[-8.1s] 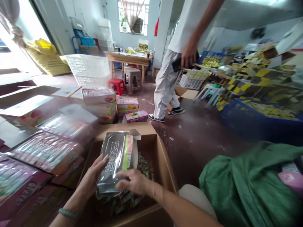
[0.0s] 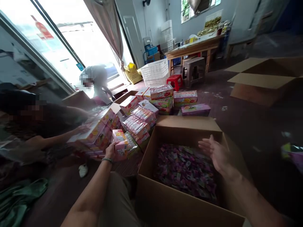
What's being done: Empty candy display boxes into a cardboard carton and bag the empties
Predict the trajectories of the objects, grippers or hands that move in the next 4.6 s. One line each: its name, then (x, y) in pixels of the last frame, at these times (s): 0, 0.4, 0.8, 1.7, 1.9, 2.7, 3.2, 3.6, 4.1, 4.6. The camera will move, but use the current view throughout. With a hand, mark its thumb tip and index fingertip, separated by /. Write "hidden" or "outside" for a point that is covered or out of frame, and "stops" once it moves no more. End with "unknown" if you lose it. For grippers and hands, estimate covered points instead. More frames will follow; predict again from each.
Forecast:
pink and yellow grapefruit candy box: (120, 143) (142, 151) (177, 156) (174, 145) (172, 144) (170, 141) (180, 137) (181, 135) (192, 132) (171, 143)
left hand: (120, 140)/(119, 142) (133, 159)/(137, 150) (167, 145)/(175, 149) (167, 140)/(170, 138) (164, 134)/(169, 134) (156, 133)/(162, 133) (153, 129)/(163, 129) (153, 130)/(166, 131) (157, 129)/(167, 127) unknown
right hand: (210, 137)/(203, 140) (182, 145)/(180, 147) (193, 142)/(184, 142) (193, 139)/(196, 140) (195, 136)/(198, 139) (200, 143)/(194, 137) (201, 145)/(202, 130) (196, 142)/(207, 125) (211, 137)/(215, 127) (192, 145)/(195, 137)

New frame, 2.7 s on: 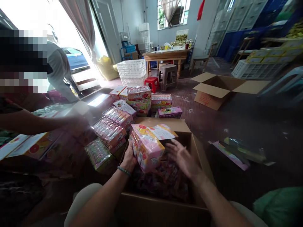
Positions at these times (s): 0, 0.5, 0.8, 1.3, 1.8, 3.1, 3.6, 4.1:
pink and yellow grapefruit candy box: (148, 147) (160, 145) (160, 144) (172, 141) (149, 153) (253, 162) stops
left hand: (132, 138)/(139, 137) (129, 134)/(140, 133) (129, 136)/(143, 136) (133, 135)/(144, 132) unknown
right hand: (176, 148)/(170, 141) (177, 150)/(177, 134) (173, 148)/(181, 129) (186, 141)/(187, 129) (170, 150)/(171, 140) (211, 141)/(204, 141) (187, 138)/(183, 141) (179, 141)/(176, 143)

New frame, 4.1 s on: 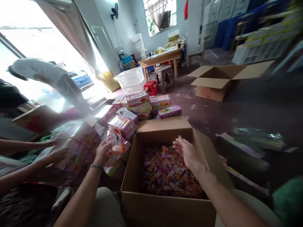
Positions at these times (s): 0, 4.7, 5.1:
left hand: (114, 144)/(110, 140) (125, 137)/(111, 140) (121, 142)/(112, 142)
right hand: (177, 137)/(175, 140) (213, 132)/(220, 133) (186, 135)/(190, 136)

